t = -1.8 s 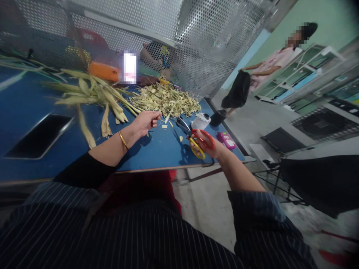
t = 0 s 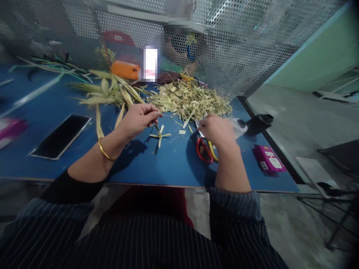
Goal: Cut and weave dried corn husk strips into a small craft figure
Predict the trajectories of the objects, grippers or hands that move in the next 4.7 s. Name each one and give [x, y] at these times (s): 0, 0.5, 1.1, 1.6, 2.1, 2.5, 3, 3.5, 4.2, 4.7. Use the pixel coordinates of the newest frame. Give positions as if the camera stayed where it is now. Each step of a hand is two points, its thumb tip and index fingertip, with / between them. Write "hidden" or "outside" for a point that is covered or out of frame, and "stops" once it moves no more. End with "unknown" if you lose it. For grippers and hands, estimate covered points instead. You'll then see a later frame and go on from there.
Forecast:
small woven corn husk figure: [160, 136] [160, 136] [163, 132] [165, 122] [172, 121] [167, 124] [171, 126] [170, 126] [170, 128] [167, 125]
length of thin white thread: [177, 120] [170, 124] [179, 124] hidden hidden hidden hidden hidden hidden hidden
left hand: [161, 114]/[163, 117] [169, 126]/[170, 130] [169, 135]/[166, 129] [166, 119]/[166, 118] [157, 102]/[167, 115] [172, 121]/[173, 123] [172, 122]/[174, 128] [174, 128]/[175, 128] [173, 125]/[172, 130] [170, 122]/[170, 125]
right hand: [200, 126]/[200, 128] [170, 123]/[171, 125] [185, 116]/[184, 118] [184, 115]/[185, 117] [183, 117]/[183, 117] [180, 120]/[180, 121] [175, 123]/[175, 124] [174, 123]/[174, 125] [174, 126]/[171, 130] [174, 131]/[169, 130]

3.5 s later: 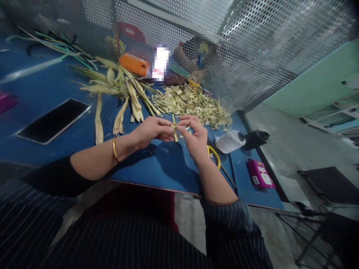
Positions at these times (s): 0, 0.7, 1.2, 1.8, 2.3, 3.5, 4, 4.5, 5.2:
left hand: [178, 131]/[178, 131] [177, 127]/[175, 132] [175, 124]/[174, 127] [174, 136]/[174, 140] unknown
right hand: [178, 126]/[178, 128] [178, 129]/[174, 132] [177, 134]/[172, 132] [175, 133]/[178, 134] [182, 125]/[185, 126] [179, 124]/[182, 125] [177, 126]/[180, 126] [176, 128]/[179, 127] [181, 126]/[179, 130]

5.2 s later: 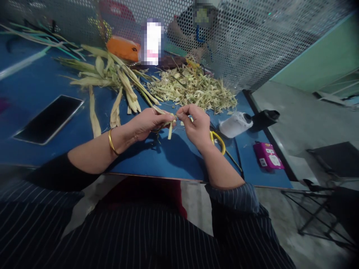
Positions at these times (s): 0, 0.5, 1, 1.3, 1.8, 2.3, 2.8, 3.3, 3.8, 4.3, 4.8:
small woven corn husk figure: [171, 120] [166, 114] [168, 114] [167, 115] [168, 115] [168, 116] [168, 117] [173, 125] [167, 116] [174, 126] [167, 116]
left hand: [178, 119]/[174, 123] [170, 111]/[168, 114] [176, 112]/[172, 116] [173, 112]/[171, 116] [172, 113]/[171, 116] [173, 114]/[171, 117] [173, 115]/[172, 118] [180, 122]/[176, 125] [173, 114]/[169, 116] [179, 128]/[177, 131] [170, 115]/[169, 119]
right hand: [180, 113]/[179, 118] [193, 130]/[191, 129] [187, 122]/[186, 124] [191, 132]/[190, 133] [189, 130]/[188, 129] [193, 126]/[189, 127] [188, 127]/[187, 129] [177, 121]/[181, 125] [183, 118]/[181, 122] [176, 120]/[181, 124] [174, 125]/[176, 132]

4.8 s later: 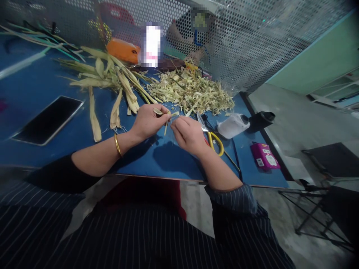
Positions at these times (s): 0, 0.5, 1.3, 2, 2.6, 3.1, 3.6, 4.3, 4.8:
small woven corn husk figure: [167, 117] [174, 128] [161, 105] [176, 127] [174, 132] [164, 112] [170, 118] [174, 122] [171, 129]
left hand: [169, 116]/[169, 120] [179, 131]/[178, 130] [167, 105]/[165, 105] [179, 130]/[176, 128] [175, 133]/[173, 130] [168, 113]/[165, 112] [175, 119]/[171, 117] [176, 124]/[173, 122] [173, 130]/[171, 128]
right hand: [173, 125]/[176, 133] [174, 121]/[179, 127] [176, 120]/[179, 127] [175, 122]/[177, 127] [178, 120]/[181, 126] [176, 122]/[178, 129] [174, 120]/[176, 127] [174, 121]/[176, 128] [177, 121]/[177, 127]

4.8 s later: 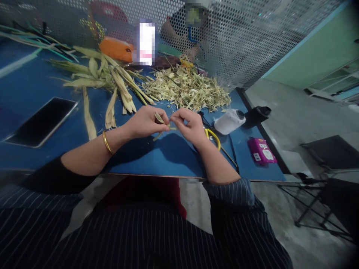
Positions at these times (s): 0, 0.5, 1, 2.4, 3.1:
small woven corn husk figure: [167, 127] [161, 112] [168, 120] [169, 124] [168, 127]
left hand: [169, 128]/[167, 126] [165, 113]/[162, 112] [172, 122]/[168, 121] [172, 126]/[169, 124] [170, 128]/[168, 126]

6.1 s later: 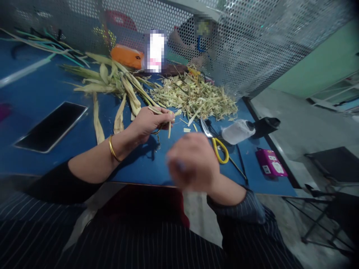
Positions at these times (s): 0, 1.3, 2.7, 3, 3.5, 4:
small woven corn husk figure: [171, 117] [169, 124] [170, 123] [170, 123] [171, 125] [170, 122]
right hand: [164, 166]/[163, 164] [178, 124]/[175, 127] [173, 127]/[177, 132] [175, 126]/[179, 132] [171, 129]/[176, 135] [178, 127]/[181, 135]

